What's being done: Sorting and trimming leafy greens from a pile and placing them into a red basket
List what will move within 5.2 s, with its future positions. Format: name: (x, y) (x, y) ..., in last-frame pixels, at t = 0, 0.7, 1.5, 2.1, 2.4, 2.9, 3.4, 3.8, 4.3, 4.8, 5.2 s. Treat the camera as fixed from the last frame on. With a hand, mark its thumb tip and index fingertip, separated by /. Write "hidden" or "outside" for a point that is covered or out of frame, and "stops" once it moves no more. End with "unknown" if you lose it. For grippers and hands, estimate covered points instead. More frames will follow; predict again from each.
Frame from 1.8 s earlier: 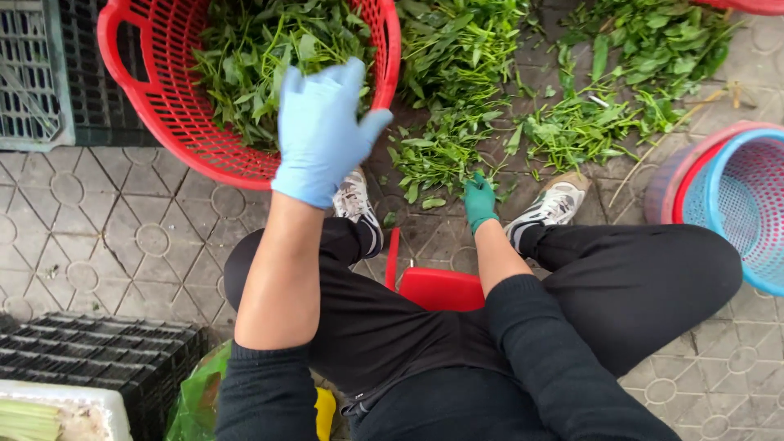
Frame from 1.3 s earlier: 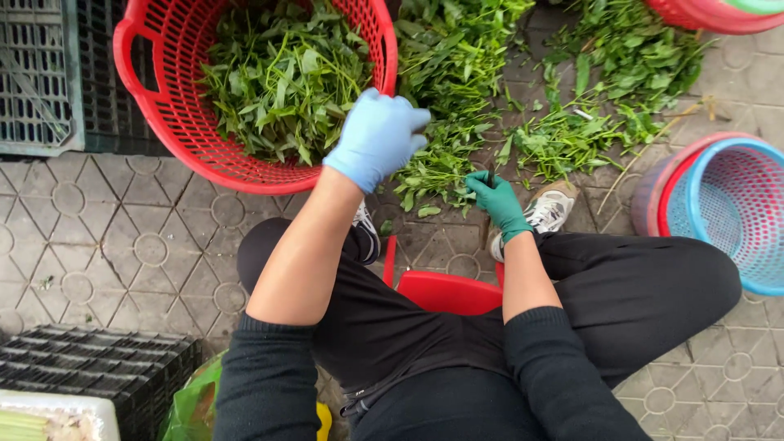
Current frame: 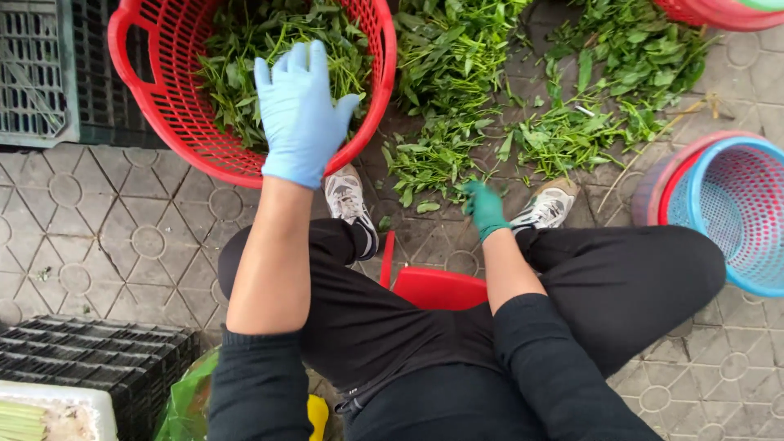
knife with dark handle: hidden (468, 188) (476, 201) (467, 205) (464, 206) (481, 195) (483, 195) (485, 195) (497, 196) (489, 192) (482, 188)
leafy green sprig: hidden (440, 170) (451, 149) hidden hidden hidden hidden hidden hidden hidden hidden
leafy green sprig: hidden hidden hidden hidden hidden (453, 166) (445, 149) (460, 138) (413, 125) hidden hidden
left hand: (359, 102)/(322, 53) (417, 141)/(413, 109) (447, 147)/(443, 150) (363, 97)/(327, 54) (419, 143)/(405, 120) (446, 172)/(452, 133) (441, 153)/(430, 152) (441, 147)/(436, 145) (385, 144)/(380, 143) (401, 151)/(386, 105) (434, 159)/(434, 137)
right hand: (472, 184)/(467, 185) (453, 179)/(456, 176) (486, 148)/(470, 150) (469, 194)/(461, 175) (428, 190)/(432, 185) (454, 168)/(461, 164) (540, 147)/(528, 155) (499, 143)/(486, 144) (537, 151)/(516, 161) (453, 206)/(451, 208) (455, 183)/(459, 176)

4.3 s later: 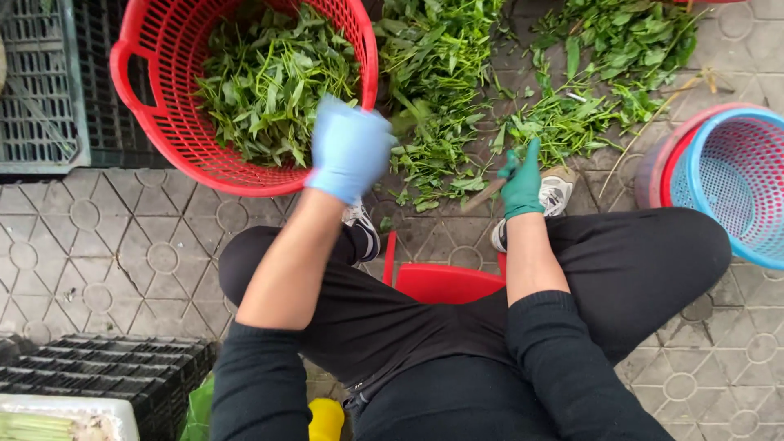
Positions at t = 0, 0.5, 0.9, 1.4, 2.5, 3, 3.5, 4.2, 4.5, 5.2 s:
knife with dark handle: (496, 186) (487, 182) (480, 179) (489, 194) (463, 181) (470, 177) (505, 189) (510, 177) (492, 180) (465, 170)
leafy green sprig: hidden hidden (442, 166) (465, 136) hidden hidden hidden hidden hidden hidden
leafy green sprig: hidden hidden hidden hidden hidden (435, 169) (462, 130) (459, 160) (400, 95) hidden
left hand: (376, 141)/(371, 140) (391, 145)/(372, 102) (427, 153)/(425, 131) (446, 143)/(445, 146) (347, 107)/(304, 77) (399, 132)/(391, 97) (442, 134)/(438, 132) (451, 157)/(452, 170) (379, 108)/(373, 103) (392, 145)/(379, 107)
right hand: (533, 137)/(513, 150) (456, 201)/(453, 203) (453, 176)/(456, 169) (511, 132)/(491, 125) (456, 176)/(454, 175) (450, 176)/(457, 173) (511, 131)/(492, 136) (568, 124)/(534, 128) (512, 129)/(500, 128) (452, 167)/(454, 167)

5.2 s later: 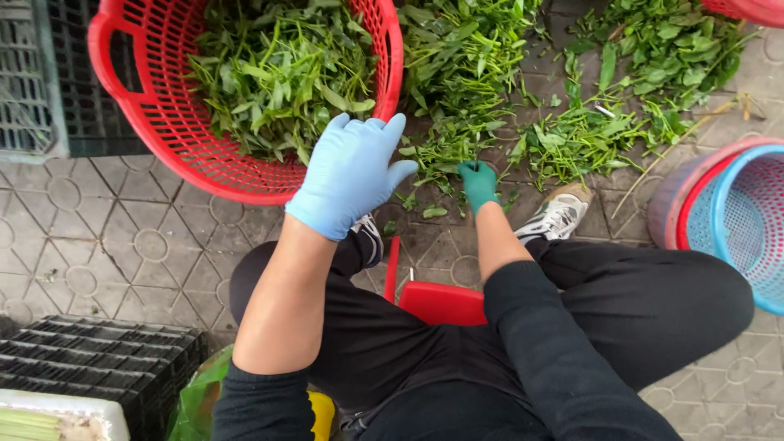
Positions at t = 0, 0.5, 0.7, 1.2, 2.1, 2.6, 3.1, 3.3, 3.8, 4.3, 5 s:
knife with dark handle: (475, 174) (502, 192) (509, 185) (479, 156) (498, 185) (487, 172) (480, 163) (495, 175) (549, 195) (568, 205) (492, 213)
leafy green sprig: hidden hidden hidden (458, 147) (439, 140) hidden hidden hidden hidden hidden hidden
leafy green sprig: hidden hidden hidden hidden hidden hidden hidden (454, 159) (496, 166) (520, 152) (486, 152)
left hand: (411, 167)/(400, 122) (469, 153)/(478, 149) (416, 124)/(423, 139) (397, 163)/(379, 121) (412, 105)/(392, 85) (341, 49)/outside (414, 79)/(399, 46) (436, 86)/(425, 58) (484, 176)/(494, 153) (493, 140)/(498, 125) (477, 148)/(471, 144)
right hand: (462, 169)/(464, 169) (479, 170)/(482, 166) (500, 150)/(499, 145) (466, 153)/(474, 156) (477, 140)/(479, 136) (465, 119)/(467, 113) (466, 159)/(469, 161) (477, 163)/(476, 160) (529, 170)/(533, 162) (562, 164)/(563, 156) (501, 155)/(493, 145)

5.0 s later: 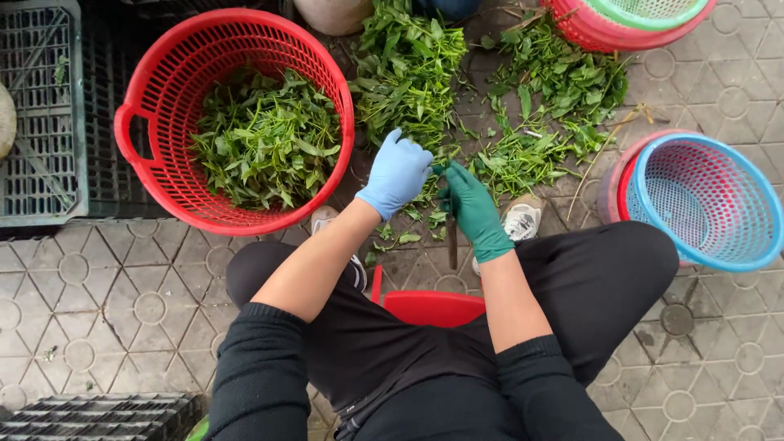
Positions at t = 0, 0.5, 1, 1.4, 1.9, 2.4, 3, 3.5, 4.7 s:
knife with dark handle: (451, 218) (478, 203) (468, 203) (459, 204) (489, 195) (440, 209) (456, 210) (465, 211) (440, 208)
leafy green sprig: hidden hidden (419, 192) (404, 182) (427, 161) (421, 167) hidden hidden hidden
leafy green sprig: hidden hidden hidden hidden hidden hidden hidden (416, 195) (408, 164)
left hand: (428, 167)/(422, 164) (317, 136)/(307, 139) (320, 138)/(297, 109) (377, 146)/(375, 131) (407, 172)/(407, 162) (415, 176)/(415, 174) (321, 136)/(287, 104) (366, 174)/(352, 140) (389, 164)/(387, 164)
right hand: (445, 166)/(440, 163) (510, 166)/(497, 170) (432, 188)/(434, 194) (437, 183)/(436, 178) (481, 165)/(472, 157) (442, 158)/(436, 160) (457, 190)/(454, 188) (436, 205)/(437, 200) (441, 161)/(424, 167)

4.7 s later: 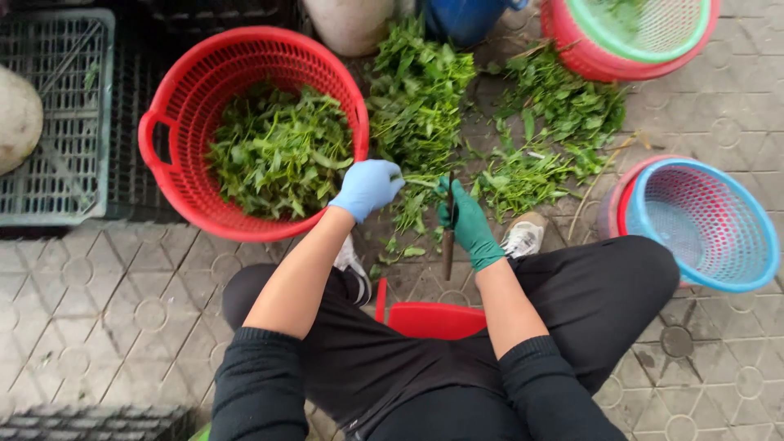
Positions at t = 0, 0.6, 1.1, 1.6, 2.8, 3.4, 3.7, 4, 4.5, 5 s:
knife with dark handle: (450, 225) (472, 229) hidden hidden (481, 209) (468, 239) (456, 239) (470, 232) (492, 220) (512, 210)
leafy green sprig: hidden hidden (417, 219) (415, 210) (447, 180) (391, 168) hidden hidden hidden hidden
left hand: (401, 181)/(399, 181) (361, 174)/(350, 164) (374, 189)/(358, 153) (383, 187)/(371, 150) (437, 179)/(441, 182) (380, 168)/(381, 163) (314, 166)/(292, 141) (359, 186)/(350, 158) (365, 195)/(359, 162) (387, 191)/(382, 160)
right hand: (452, 180)/(434, 186) (503, 188)/(487, 200) (401, 239)/(410, 243) (418, 223)/(425, 224) (461, 185)/(468, 179) (486, 182)/(470, 191) (458, 195)/(457, 199) (458, 210)/(460, 210) (441, 219)/(446, 220) (493, 201)/(494, 198)

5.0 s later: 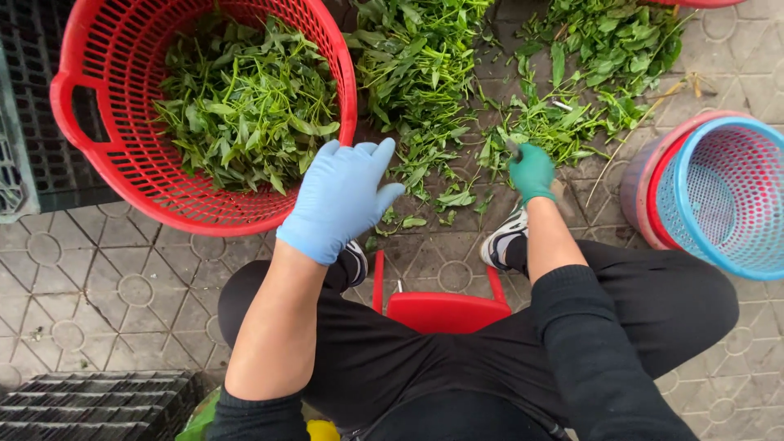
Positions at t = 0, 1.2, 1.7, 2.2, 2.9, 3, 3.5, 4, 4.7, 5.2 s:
knife with dark handle: (534, 170) (496, 213) (456, 217) (448, 196) (481, 226) (484, 220) (457, 229) (456, 210) (446, 170) (466, 198)
leafy green sprig: hidden hidden hidden hidden (433, 191) (444, 188) (440, 171) hidden hidden hidden
leafy green sprig: hidden hidden hidden hidden hidden hidden hidden hidden (414, 141) (431, 169)
left hand: (396, 186)/(389, 142) (450, 178)/(443, 173) (434, 180)/(427, 187) (374, 177)/(342, 142) (424, 175)/(418, 159) (444, 184)/(437, 172) (432, 174)/(432, 173) (334, 147)/(325, 144) (448, 202)/(448, 214) (422, 167)/(414, 152)
right hand: (513, 159)/(514, 156) (479, 172)/(471, 158) (490, 149)/(469, 149) (438, 190)/(443, 197) (448, 193)/(451, 186) (453, 194)/(456, 184) (459, 175)/(447, 161) (478, 161)/(461, 165) (413, 172)/(408, 163) (444, 169)/(444, 164)

